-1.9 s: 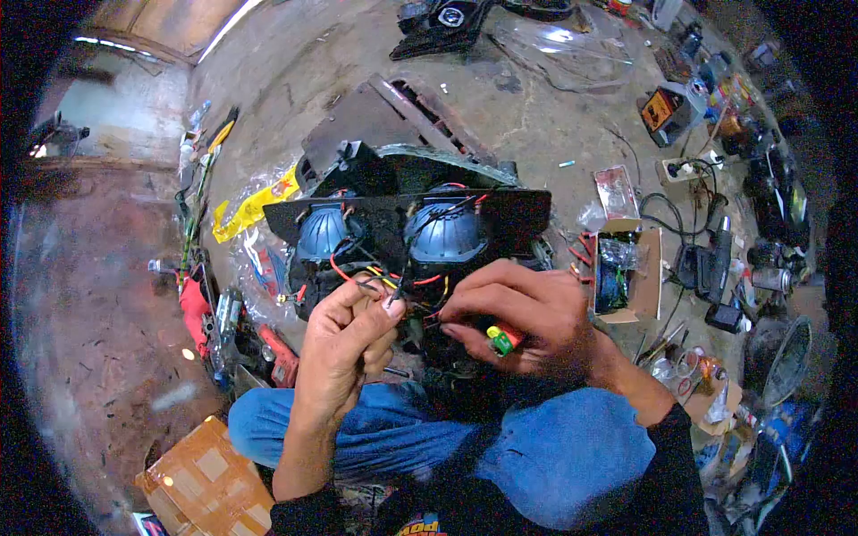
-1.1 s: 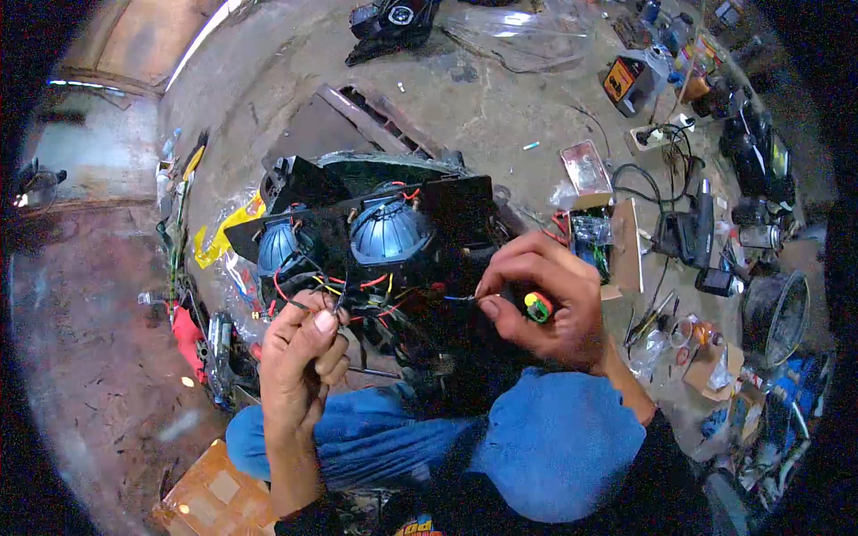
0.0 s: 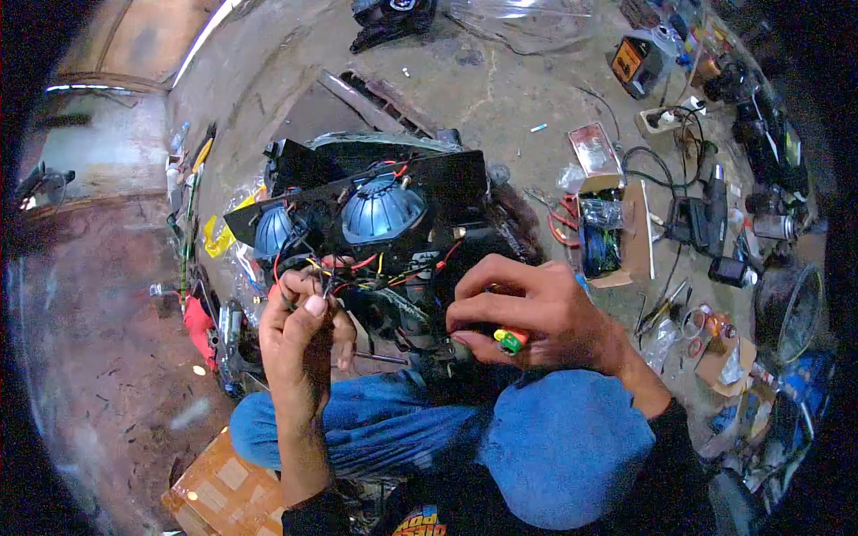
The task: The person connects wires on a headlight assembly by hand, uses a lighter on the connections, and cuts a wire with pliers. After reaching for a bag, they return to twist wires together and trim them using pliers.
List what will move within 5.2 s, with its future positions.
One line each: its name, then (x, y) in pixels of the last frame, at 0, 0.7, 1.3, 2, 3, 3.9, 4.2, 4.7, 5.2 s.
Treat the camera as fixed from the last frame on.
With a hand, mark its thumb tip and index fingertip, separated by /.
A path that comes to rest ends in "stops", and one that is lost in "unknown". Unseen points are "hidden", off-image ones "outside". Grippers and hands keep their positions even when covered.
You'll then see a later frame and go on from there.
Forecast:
green and orange lighter: (511, 340) (489, 350) (487, 350) (477, 341) (461, 326) (457, 340) (462, 347) (442, 343) (411, 347)
bundle of red, yellow and black headlight wires: (326, 275) (325, 274) (334, 274) (323, 271) (310, 277) (376, 266) (368, 266) (359, 262) (364, 275)
left hand: (311, 298)/(315, 294) (312, 294)/(318, 291) (325, 293)/(325, 292) (329, 293)/(327, 295) (313, 297)/(311, 280) (336, 295)/(329, 277) (341, 290)/(331, 271) (330, 288)/(324, 277) (357, 298)/(359, 284)
right hand: (469, 335)/(464, 322) (455, 335)/(451, 315) (475, 329)/(453, 308) (463, 322)/(439, 298) (454, 325)/(435, 300) (444, 318)/(434, 299) (439, 316)/(439, 302) (421, 311)/(428, 300) (394, 309)/(385, 295)

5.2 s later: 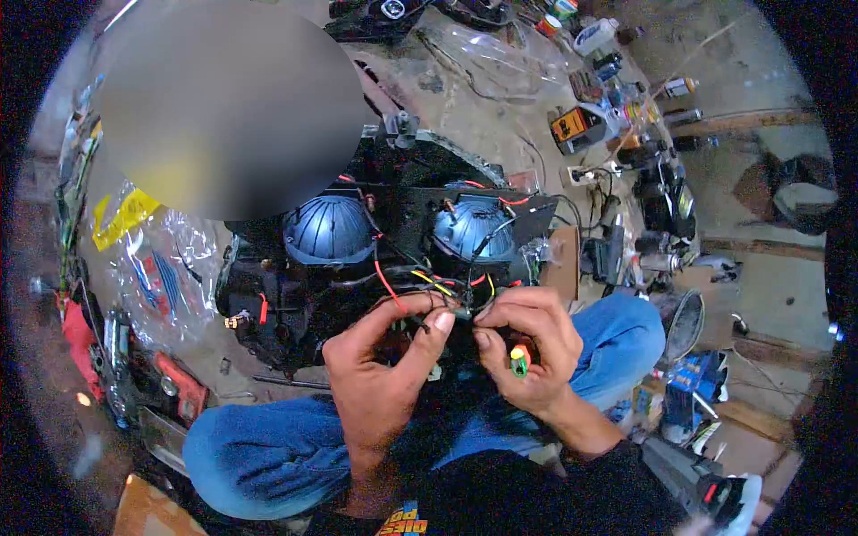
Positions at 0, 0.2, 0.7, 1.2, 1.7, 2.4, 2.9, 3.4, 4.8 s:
green and orange lighter: (519, 359) (514, 354) (518, 354) (519, 353) (523, 351) (518, 349) (511, 347) (511, 346) (518, 333)
left hand: (441, 320)/(433, 304) (444, 317)/(436, 302) (443, 314)/(433, 302) (437, 311)/(434, 299) (420, 305)/(424, 291) (437, 303)/(428, 292) (437, 301)/(430, 292) (433, 298)/(424, 291) (439, 305)/(429, 293)

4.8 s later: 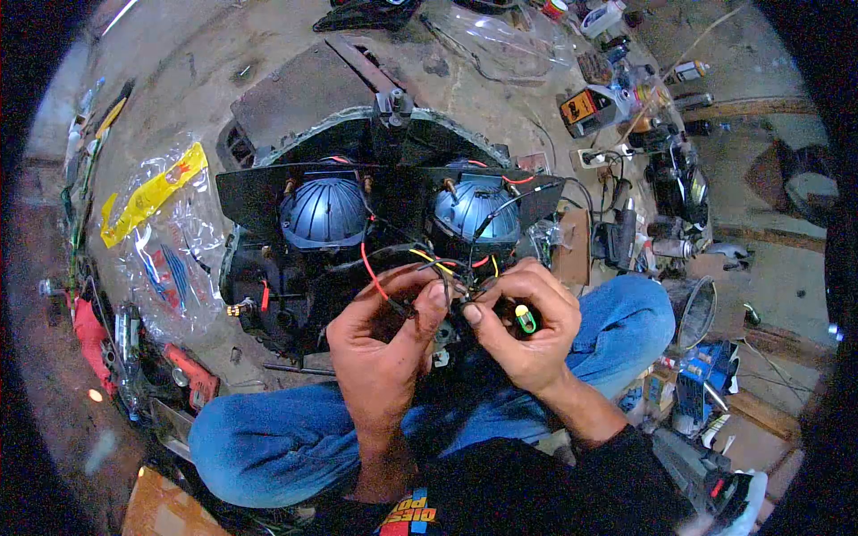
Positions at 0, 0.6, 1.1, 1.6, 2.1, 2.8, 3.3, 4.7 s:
green and orange lighter: (524, 318) (523, 321) (526, 322) (525, 322) (526, 323) (525, 324) (525, 323) (561, 269)
left hand: (441, 288)/(431, 276) (438, 294)/(431, 279) (438, 292)/(430, 275) (438, 292)/(430, 275) (437, 291)/(429, 275) (437, 290)/(429, 275) (439, 294)/(428, 275) (416, 295)/(426, 281)
right hand: (470, 310)/(487, 297) (469, 308)/(484, 298) (471, 309)/(485, 297) (471, 308)/(486, 295) (469, 308)/(485, 295) (471, 309)/(486, 296) (472, 309)/(485, 296) (492, 260)/(495, 202)

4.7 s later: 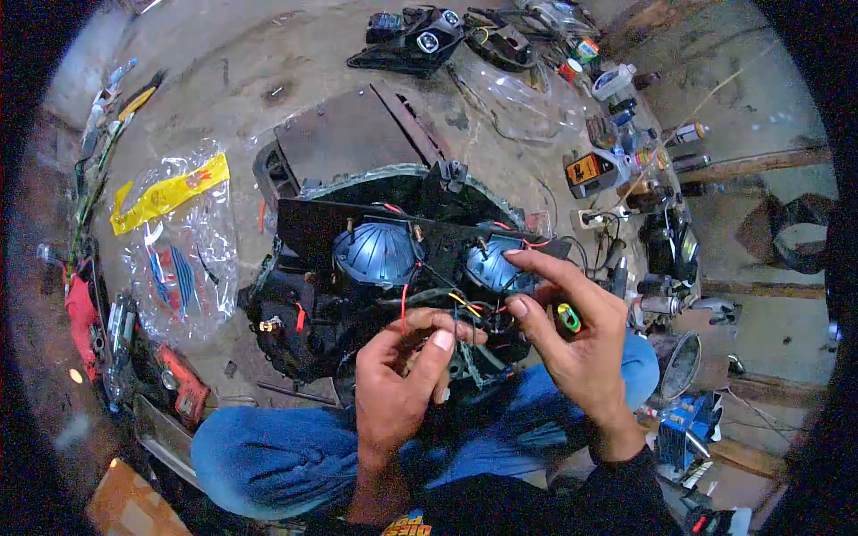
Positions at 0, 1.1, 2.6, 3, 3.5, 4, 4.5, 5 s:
green and orange lighter: (567, 318) (556, 329) (606, 317) (576, 372) (561, 373) (557, 362) (557, 353) (556, 350)
bundle of red, yellow and black headlight wires: (457, 310) (461, 314) (467, 320) (474, 320) stops
left hand: (447, 332)/(454, 321) (470, 344)/(466, 333) (448, 342)/(447, 333) (460, 343)/(454, 330) (480, 343)/(468, 327) (484, 337)/(485, 331) stops
right hand: (513, 307)/(521, 262) (500, 326)/(492, 292) (553, 323)/(555, 311) (532, 364)/(535, 350) (511, 364)/(519, 352) (508, 351)/(526, 341) (508, 351)/(531, 343) (510, 343)/(525, 335)

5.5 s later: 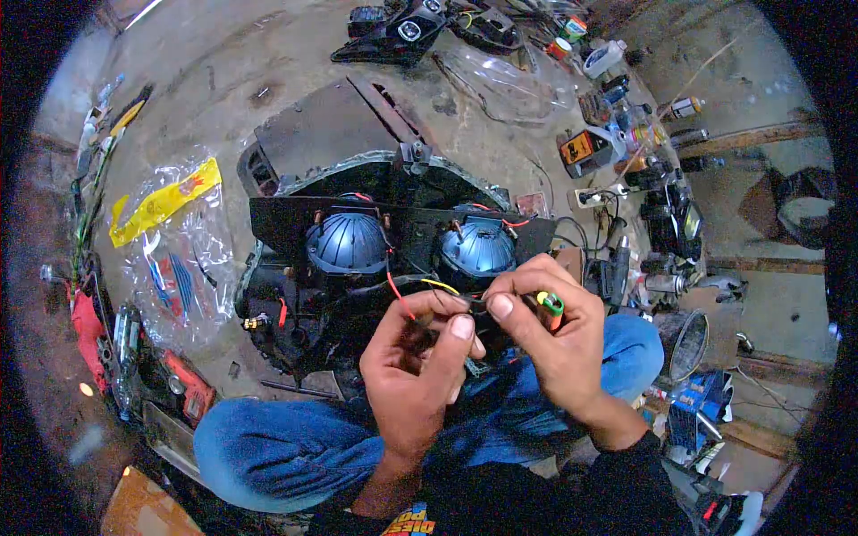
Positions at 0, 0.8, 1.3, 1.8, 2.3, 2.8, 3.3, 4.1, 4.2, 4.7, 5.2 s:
green and orange lighter: (550, 308) (549, 305) (567, 306) (552, 315) (538, 326) (535, 328) (532, 327) (545, 327) (553, 334) (687, 311) (612, 309)
left hand: (465, 319)/(456, 308) (457, 304)/(449, 288) (451, 309)/(449, 297) (444, 313)/(441, 303) (449, 312)/(442, 303) (453, 312)/(439, 302) (453, 313)/(439, 302) (454, 319)/(441, 310) (452, 319)/(440, 309) (446, 330)/(439, 314) (449, 329)/(442, 313)
right hand: (493, 304)/(492, 295) (491, 310)/(491, 293) (500, 315)/(510, 295) (495, 317)/(503, 299) (487, 321)/(494, 304) (486, 323)/(495, 303) (486, 320)/(493, 302) (496, 325)/(502, 292) (499, 329)/(506, 289) (641, 277)/(642, 262) (559, 296)/(560, 278)

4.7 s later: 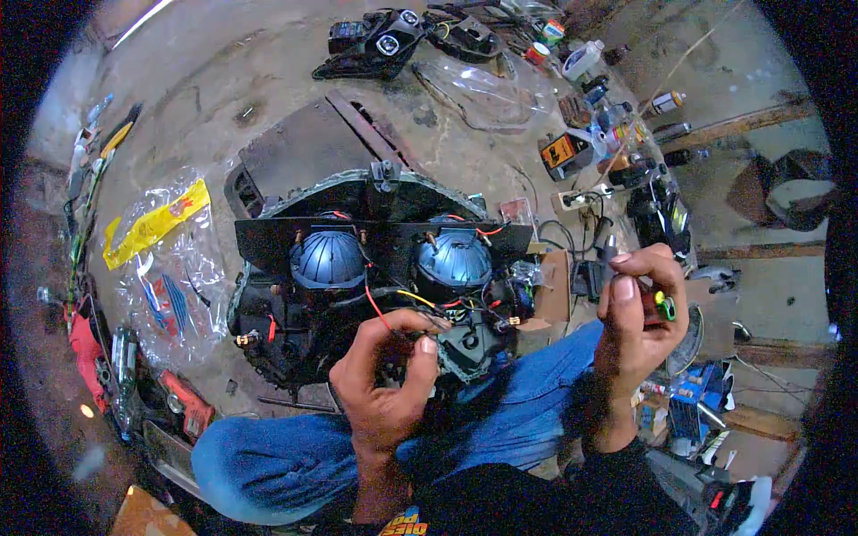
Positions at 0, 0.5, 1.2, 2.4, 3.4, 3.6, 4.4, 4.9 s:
green and orange lighter: (664, 306) (585, 309) (592, 289) (585, 275) (585, 285) (575, 295) (584, 301) (595, 297)
right hand: (614, 276)/(614, 261) (533, 300)/(532, 282) (542, 278)/(540, 263) (552, 276)/(550, 254) (536, 292)/(544, 281) (526, 310)/(534, 297) (530, 311)/(534, 293) (539, 301)/(541, 282)

